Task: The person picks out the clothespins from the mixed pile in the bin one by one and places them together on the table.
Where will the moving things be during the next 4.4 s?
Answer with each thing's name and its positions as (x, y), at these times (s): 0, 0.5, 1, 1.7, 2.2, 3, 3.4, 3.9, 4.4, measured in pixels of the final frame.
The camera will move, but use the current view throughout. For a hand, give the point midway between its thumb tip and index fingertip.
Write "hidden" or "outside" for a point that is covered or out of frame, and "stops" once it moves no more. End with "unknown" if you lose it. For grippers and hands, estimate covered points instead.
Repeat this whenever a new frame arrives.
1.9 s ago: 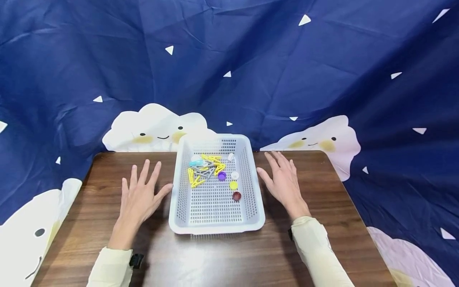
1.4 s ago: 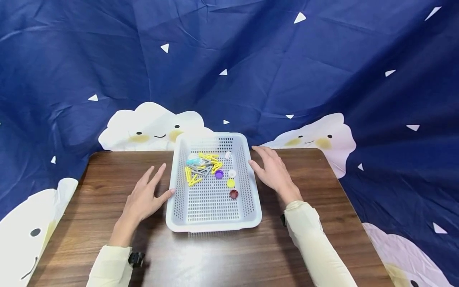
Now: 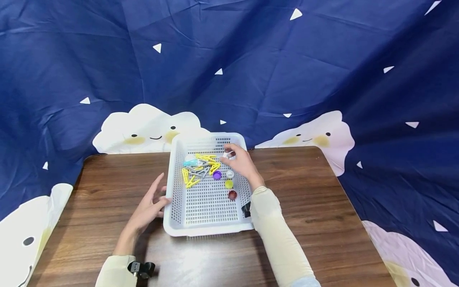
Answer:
yellow clothespin: (212, 161) (212, 161) (212, 161) (212, 161) (214, 162) (218, 157) (221, 153) (224, 151) (232, 146)
right hand: (227, 153) (221, 158) (218, 161) (217, 165) (216, 162) (219, 157) (222, 152) (225, 151) (232, 146)

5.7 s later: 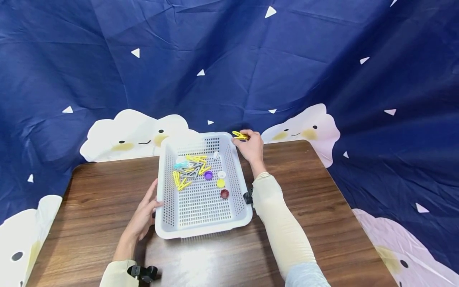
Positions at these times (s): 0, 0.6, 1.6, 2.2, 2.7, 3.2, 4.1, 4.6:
yellow clothespin: (240, 136) (248, 137) (255, 152) (258, 161) stops
right hand: (242, 135) (249, 137) (256, 152) (261, 161) (261, 165) (261, 164) (260, 150) (253, 138)

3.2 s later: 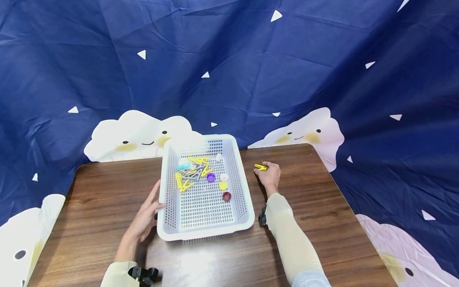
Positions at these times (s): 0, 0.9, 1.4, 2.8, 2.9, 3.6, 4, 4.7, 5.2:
right hand: (264, 166) (263, 152) (256, 141) (226, 148) (225, 149) (218, 153) (215, 156) (207, 164) (208, 170)

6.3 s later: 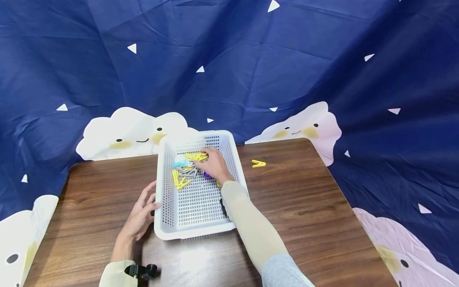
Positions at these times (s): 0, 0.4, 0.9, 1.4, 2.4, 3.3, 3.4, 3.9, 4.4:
yellow clothespin: (202, 157) (205, 151) (206, 149) (211, 142) (230, 133) (249, 138) (250, 140) (254, 151) (260, 159)
right hand: (204, 156) (206, 150) (207, 147) (212, 140) (230, 130) (249, 135) (251, 137) (256, 148) (263, 155)

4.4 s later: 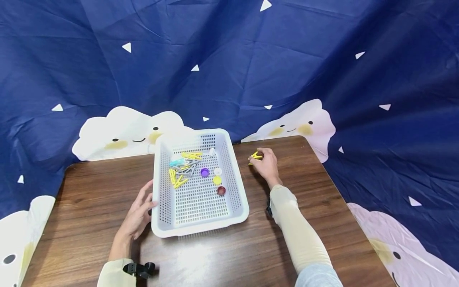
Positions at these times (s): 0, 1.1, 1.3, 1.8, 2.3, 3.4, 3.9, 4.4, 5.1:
yellow clothespin: (255, 156) (265, 163) stops
right hand: (259, 153) (269, 161) (270, 161) (270, 161) (268, 156) (251, 139) (240, 132) (229, 131) (219, 136)

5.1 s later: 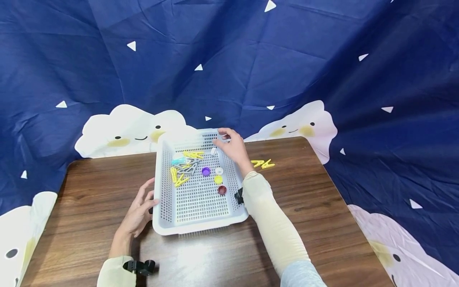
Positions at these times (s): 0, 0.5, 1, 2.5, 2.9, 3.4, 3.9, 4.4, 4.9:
gray clothespin: (195, 167) (195, 167) (195, 167) (197, 164) (196, 164) (195, 161) (194, 156) (197, 149) (203, 142)
right hand: (221, 135) (213, 144) (207, 151) (199, 165) (199, 164) (199, 163) (198, 157) (201, 150) (207, 143)

